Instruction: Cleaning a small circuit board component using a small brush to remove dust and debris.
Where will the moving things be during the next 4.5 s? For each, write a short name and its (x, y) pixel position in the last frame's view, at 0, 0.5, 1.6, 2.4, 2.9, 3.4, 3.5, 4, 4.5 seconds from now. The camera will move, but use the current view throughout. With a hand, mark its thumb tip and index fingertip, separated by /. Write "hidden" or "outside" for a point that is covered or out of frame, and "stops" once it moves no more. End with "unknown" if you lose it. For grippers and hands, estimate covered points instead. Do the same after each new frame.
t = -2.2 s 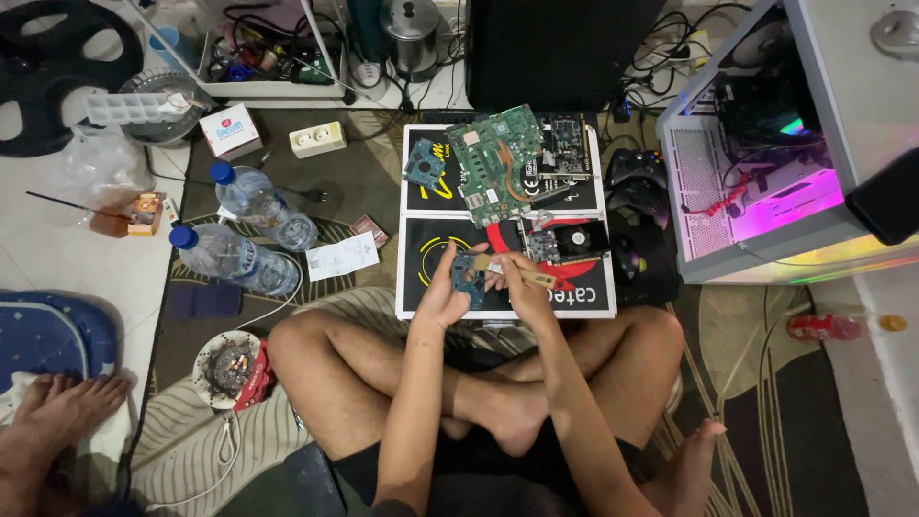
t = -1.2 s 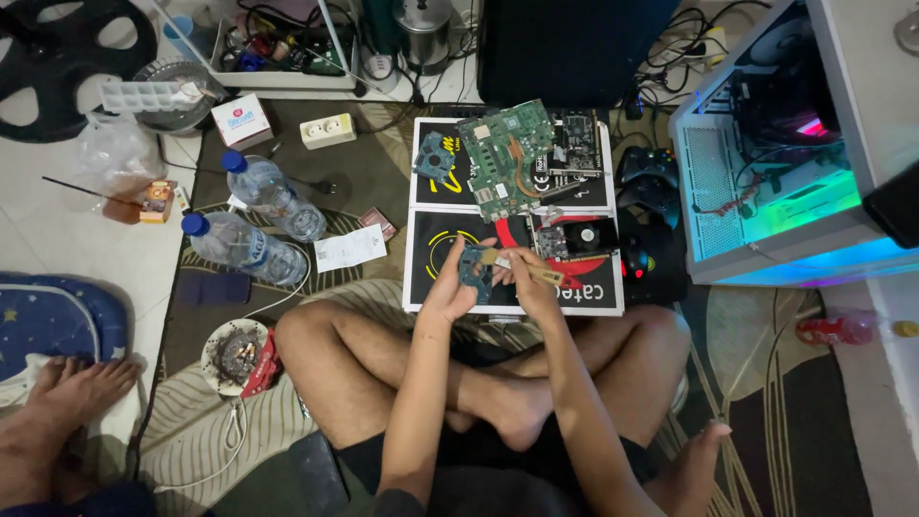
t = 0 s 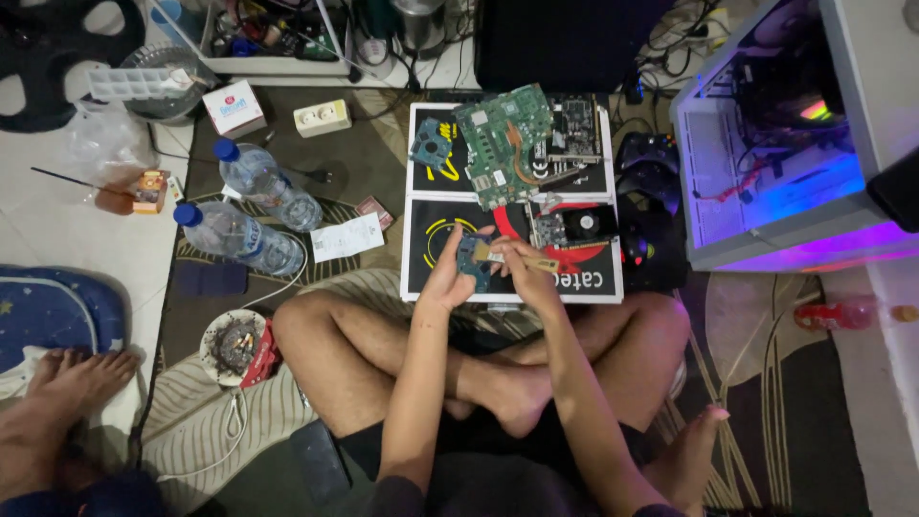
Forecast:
small wooden-handled brush: (518, 258) (517, 264) (501, 280) (506, 276) (521, 265) (511, 266) (510, 264) (513, 258) (509, 266)
right hand: (505, 246)/(490, 247) (499, 250)/(489, 249) (479, 270)/(473, 261) (480, 260)/(476, 260) (496, 251)/(500, 245) (502, 258)/(489, 247) (504, 258)/(495, 244) (502, 252)/(492, 247) (502, 256)/(489, 255)

